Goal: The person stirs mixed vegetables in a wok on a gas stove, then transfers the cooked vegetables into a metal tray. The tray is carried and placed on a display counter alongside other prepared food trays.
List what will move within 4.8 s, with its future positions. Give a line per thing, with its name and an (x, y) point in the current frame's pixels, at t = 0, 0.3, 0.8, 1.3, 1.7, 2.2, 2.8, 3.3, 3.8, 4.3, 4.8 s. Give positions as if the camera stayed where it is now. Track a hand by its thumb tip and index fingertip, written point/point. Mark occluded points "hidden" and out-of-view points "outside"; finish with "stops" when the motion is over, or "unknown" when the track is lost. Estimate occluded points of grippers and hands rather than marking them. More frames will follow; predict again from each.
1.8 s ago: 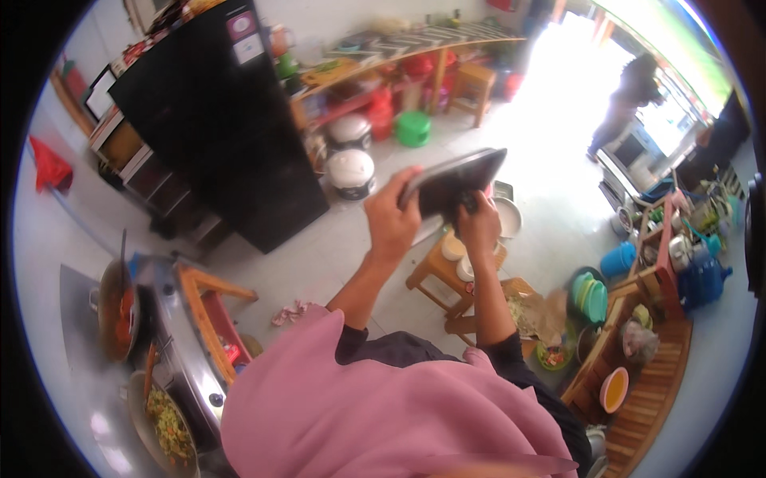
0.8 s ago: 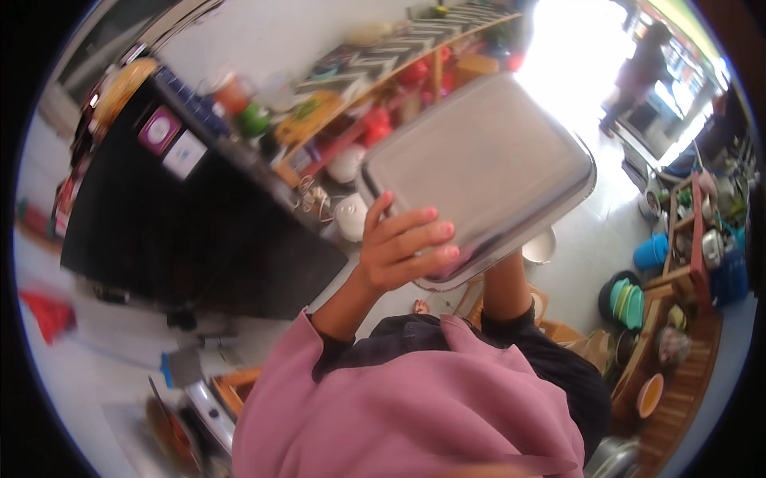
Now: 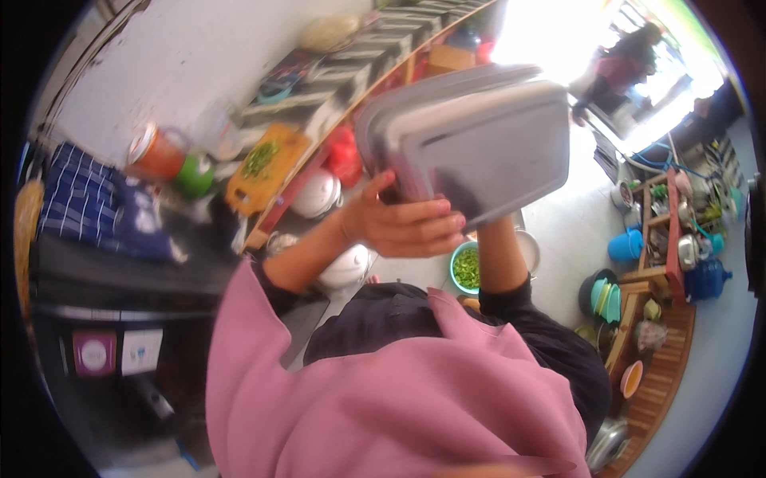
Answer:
rectangular metal tray: (469, 143) (532, 55) outside (377, 39) (323, 136) (308, 139) (301, 113) stops
dark checked cloth: hidden hidden hidden (401, 86) (383, 112) (365, 110) (391, 117) (417, 121) (384, 113) (366, 102) (366, 103)
dark colorful printed book: (291, 67) (291, 67) (291, 67) (291, 67) (291, 67) (291, 67) (281, 82) (357, 91) (359, 83) (358, 84) (368, 79)
bowl with a bag of pale noodles: (329, 32) (329, 32) (329, 32) (329, 32) (329, 32) (329, 32) (329, 32) (329, 32) (322, 40) (324, 45) (346, 32)
left hand: (439, 229)/(457, 233) (479, 130)/(496, 126) (483, 32)/(494, 19) (364, 64)/(357, 51) (289, 157)/(287, 172) (272, 160)/(263, 162) (266, 104)/(263, 105) (350, 109)/(333, 109) (318, 83)/(310, 88) (320, 87)/(307, 83) (344, 61)/(327, 65)
right hand: (482, 131)/(479, 122) (539, 74)/(540, 72) (509, 36)/(515, 39) (386, 68)/(383, 69) (369, 96)/(363, 100) (360, 88)/(359, 97) (389, 99)/(384, 104) (420, 103)/(415, 110) (381, 101)/(385, 91) (361, 102)/(368, 94) (361, 105)/(368, 95)

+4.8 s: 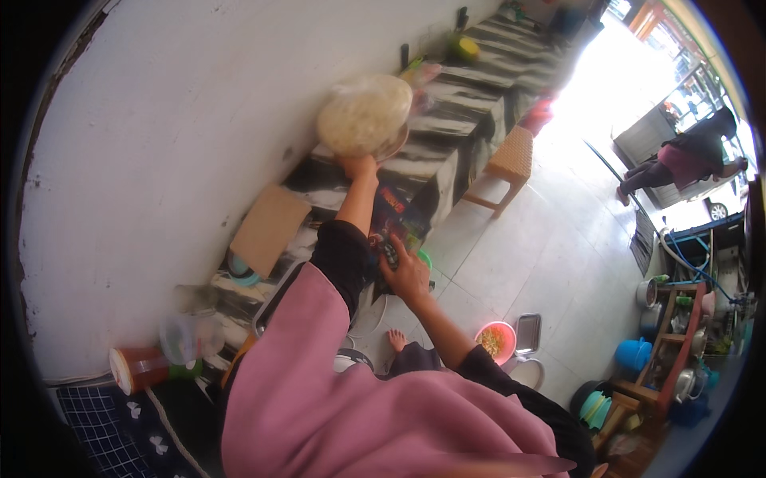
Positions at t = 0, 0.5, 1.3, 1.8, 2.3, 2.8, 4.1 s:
rectangular metal tray: (275, 299) (275, 299) (275, 299) (299, 321) (300, 320) (315, 206) (315, 206)
dark checked cloth: (390, 253) (389, 257) (431, 265) (432, 253) (439, 244) (356, 315) (394, 453)
bowl with a bag of pale noodles: (364, 117) (386, 97) (379, 104) (379, 104) (379, 104) (379, 104) hidden
left hand: (364, 146)/(341, 146) (386, 115)/(365, 119) (401, 263)/(382, 237) (361, 313)/(338, 289) (368, 314)/(338, 289) (350, 326)/(340, 319) (418, 464)/(418, 472)
right hand: (383, 258)/(395, 236) (382, 260)/(394, 238) (414, 237)/(424, 223) (412, 225)/(428, 214) (417, 213)/(429, 207) (334, 300)/(338, 289) (383, 461)/(388, 463)

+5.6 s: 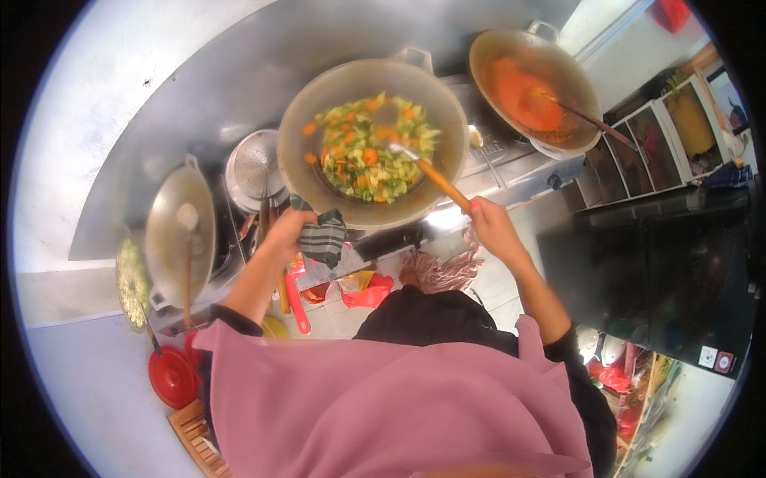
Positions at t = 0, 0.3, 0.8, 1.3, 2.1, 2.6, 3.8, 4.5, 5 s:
dark checked cloth: (321, 235) (314, 262) (321, 269) (316, 205) (388, 221) (402, 239) (430, 232) (434, 237) (434, 247)
metal vegetable wok: (372, 143) (353, 161) (394, 175) (419, 201) (461, 277) (473, 285) (490, 275) (501, 275) (505, 274)
metal ladle with wooden handle: (433, 177) (408, 178) (473, 196) (483, 248) (501, 369) (488, 349) (563, 278) (554, 304) (552, 275)
left hand: (315, 220)/(316, 214) (305, 248)/(304, 237) (316, 258)/(320, 239) (318, 196)/(326, 185) (410, 221)/(407, 223) (417, 236)/(421, 239) (449, 222)/(444, 225) (452, 229)/(448, 233) (457, 239)/(453, 243)
right hand: (472, 201)/(468, 210) (454, 204)/(448, 211) (515, 235)/(518, 237) (479, 302)/(491, 294) (482, 358)/(491, 362) (472, 363)/(475, 357) (540, 305)/(561, 295) (537, 340)/(550, 299) (533, 313)/(551, 281)

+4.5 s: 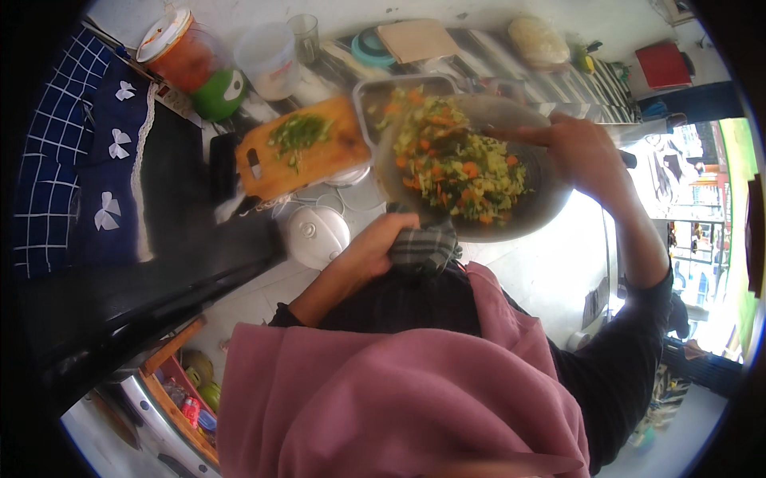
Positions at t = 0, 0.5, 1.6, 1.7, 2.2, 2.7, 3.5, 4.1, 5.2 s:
dark checked cloth: (423, 245) (432, 243) (436, 245) (439, 244) (433, 247) (432, 253) (430, 258) stops
metal vegetable wok: (474, 168) (474, 166) (477, 174) (478, 173) (474, 176) (465, 178) (468, 182) (474, 190) (472, 190)
metal ladle with wooden handle: (517, 135) (485, 123) (491, 114) (527, 138) (493, 167) (474, 128) (467, 113) (508, 122) (478, 130)
left hand: (417, 225)/(421, 229) (429, 218)/(432, 222) (432, 224)/(434, 230) (433, 226)/(433, 231) (427, 225)/(430, 231) (427, 229)/(430, 234) (429, 246)/(430, 249) (425, 243)/(426, 252) (428, 241)/(432, 247)
right hand: (551, 151)/(509, 127) (520, 143)/(490, 118) (547, 148)/(511, 115) (571, 152)/(531, 128) (528, 202)/(491, 163) (519, 160)/(490, 127) (500, 129)/(459, 104) (563, 133)/(507, 118) (519, 159)/(490, 124)

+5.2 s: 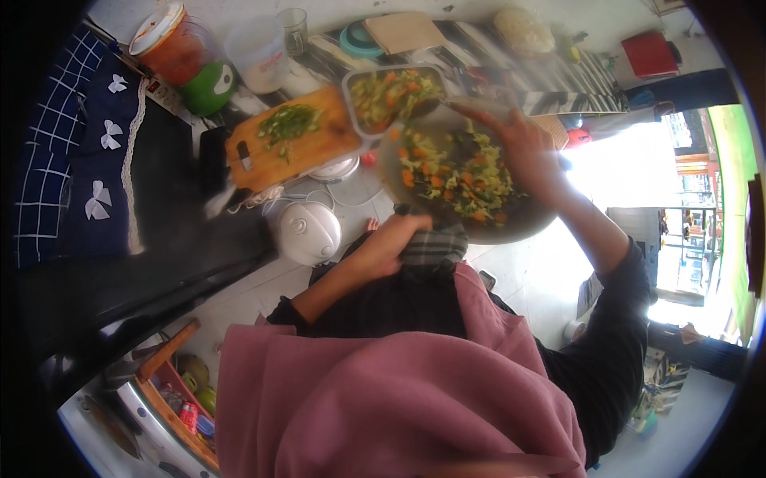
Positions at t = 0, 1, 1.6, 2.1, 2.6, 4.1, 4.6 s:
metal ladle with wooden handle: (472, 114) (459, 85) (431, 88) (454, 78) (468, 75) (444, 85) (473, 99)
left hand: (428, 223)/(432, 230) (437, 240)/(437, 245) (435, 228)/(439, 235) (431, 228)/(434, 234) (430, 228)/(431, 234) (425, 232)/(429, 236) (422, 229)/(423, 236)
right hand: (513, 141)/(484, 108) (496, 101)/(455, 79) (461, 103)/(426, 78) (487, 88)/(443, 67) (503, 96)/(463, 72) (476, 99)/(432, 82) (508, 110)/(470, 96)

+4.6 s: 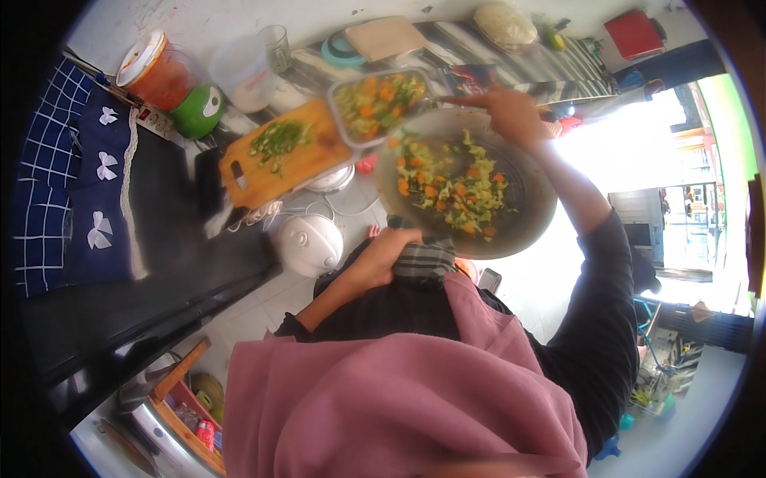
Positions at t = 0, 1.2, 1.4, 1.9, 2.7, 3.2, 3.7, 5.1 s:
metal ladle with wooden handle: (462, 102) (493, 133) (471, 105) (449, 86) (478, 91) (528, 152) (522, 132) (495, 169)
left hand: (420, 237)/(422, 244) (419, 257)/(420, 254) (422, 247)/(422, 250) (423, 242)/(422, 250) (422, 240)/(426, 251) (422, 262)/(424, 257) (417, 265)/(422, 248) (417, 244)/(419, 251)
right hand: (498, 109)/(458, 98) (519, 139)/(518, 134) (489, 110)/(491, 105) (481, 105)/(474, 88) (513, 126)/(501, 102) (547, 165)/(539, 159) (509, 131)/(517, 122) (501, 168)/(511, 171)

